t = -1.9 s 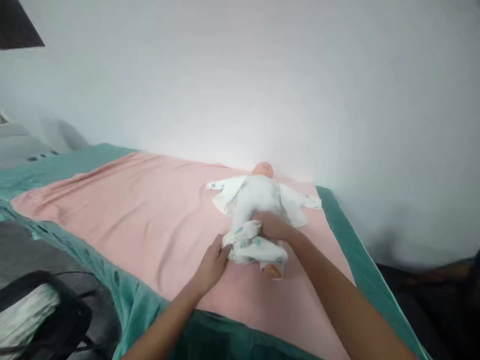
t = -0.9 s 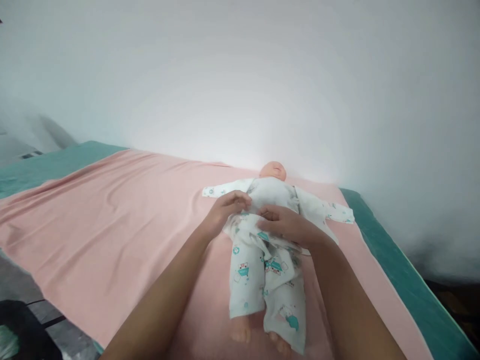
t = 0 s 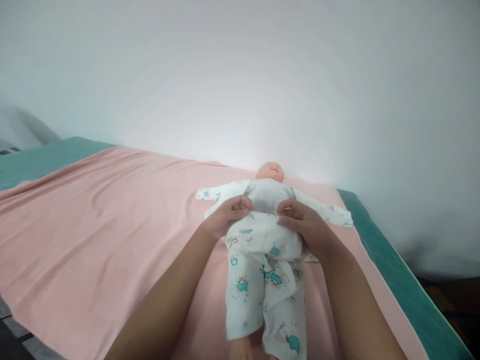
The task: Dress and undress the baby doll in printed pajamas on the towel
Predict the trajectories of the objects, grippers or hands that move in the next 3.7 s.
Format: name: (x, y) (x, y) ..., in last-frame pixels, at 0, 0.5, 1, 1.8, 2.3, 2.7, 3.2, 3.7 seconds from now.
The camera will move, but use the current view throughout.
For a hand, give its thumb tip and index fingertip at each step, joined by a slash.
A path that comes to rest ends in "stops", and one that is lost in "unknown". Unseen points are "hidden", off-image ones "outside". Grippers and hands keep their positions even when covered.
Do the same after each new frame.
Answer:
printed pajama pants: (266, 273) (267, 265) (266, 266) (267, 262) (268, 261) (268, 269) (269, 260) (270, 249)
left hand: (248, 211)/(249, 207) (240, 198)/(236, 198) (238, 213)/(240, 211) (249, 212)/(253, 210) (240, 208)/(243, 203) (258, 211)/(257, 205) (266, 196)/(261, 199) (261, 184)/(257, 189)
right hand: (277, 215)/(278, 211) (295, 206)/(301, 212) (297, 228)/(296, 228) (287, 223)/(281, 212) (295, 213)/(296, 211) (277, 213)/(279, 208) (277, 191)/(283, 193) (287, 180)/(291, 187)

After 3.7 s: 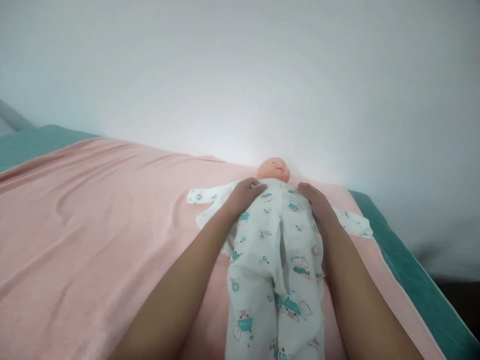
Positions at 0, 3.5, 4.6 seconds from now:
left hand: (266, 186)/(260, 191) (256, 207)/(262, 203) (267, 190)/(266, 188)

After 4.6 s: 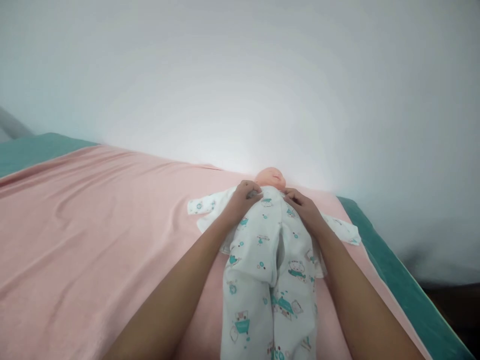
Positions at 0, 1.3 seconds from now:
left hand: (261, 195)/(260, 193) (255, 186)/(256, 188)

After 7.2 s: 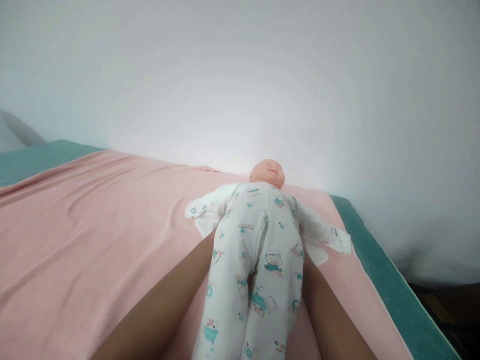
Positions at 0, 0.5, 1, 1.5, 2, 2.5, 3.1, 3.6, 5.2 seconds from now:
printed pajama shirt: (220, 203) (220, 203) (220, 203) (220, 203) (223, 206) (221, 213) (217, 220) (221, 217) (227, 219)

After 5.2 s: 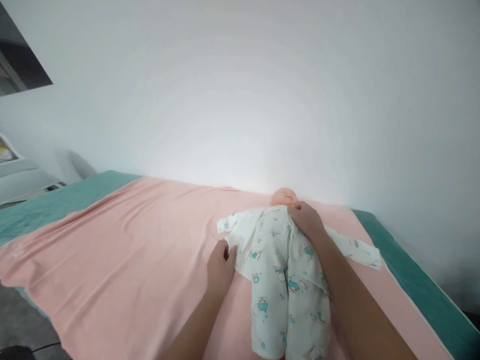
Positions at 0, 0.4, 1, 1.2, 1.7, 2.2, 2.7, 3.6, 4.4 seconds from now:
printed pajama shirt: (251, 236) (264, 235) (288, 242) (288, 243) (288, 245) (287, 245) (288, 244) (286, 237) (285, 237)
left hand: (234, 247)/(231, 254) (248, 234)/(248, 243) (283, 201)/(284, 208) (288, 204)/(287, 210) (285, 203)/(284, 207) (283, 207)/(284, 205) (282, 207)/(286, 212) (280, 222)/(286, 219) (284, 218)/(286, 220)
right hand: (291, 207)/(291, 212) (296, 206)/(291, 211) (298, 207)/(287, 207) (296, 205)/(286, 205) (288, 205)/(284, 203) (290, 208)/(286, 205) (292, 209)/(286, 207) (287, 225)/(290, 224) (289, 218)/(286, 220)

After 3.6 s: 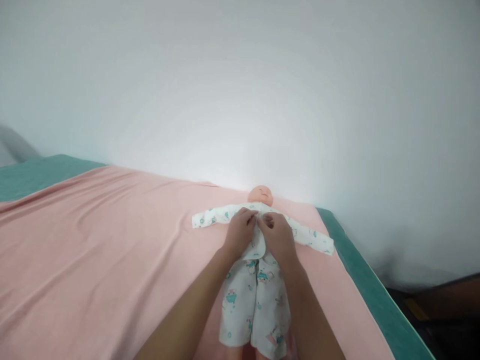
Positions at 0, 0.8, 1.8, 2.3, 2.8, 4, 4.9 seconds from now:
left hand: (254, 217)/(260, 214) (258, 213)/(260, 215) (256, 215)/(258, 210) (255, 229)/(259, 229) (259, 231)/(261, 233) (253, 222)/(260, 217) (254, 224)/(259, 214)
right hand: (260, 218)/(263, 218) (263, 213)/(260, 214) (260, 221)/(259, 214) (264, 232)/(265, 237) (262, 230)/(262, 233) (260, 235)/(260, 231) (263, 224)/(259, 218)

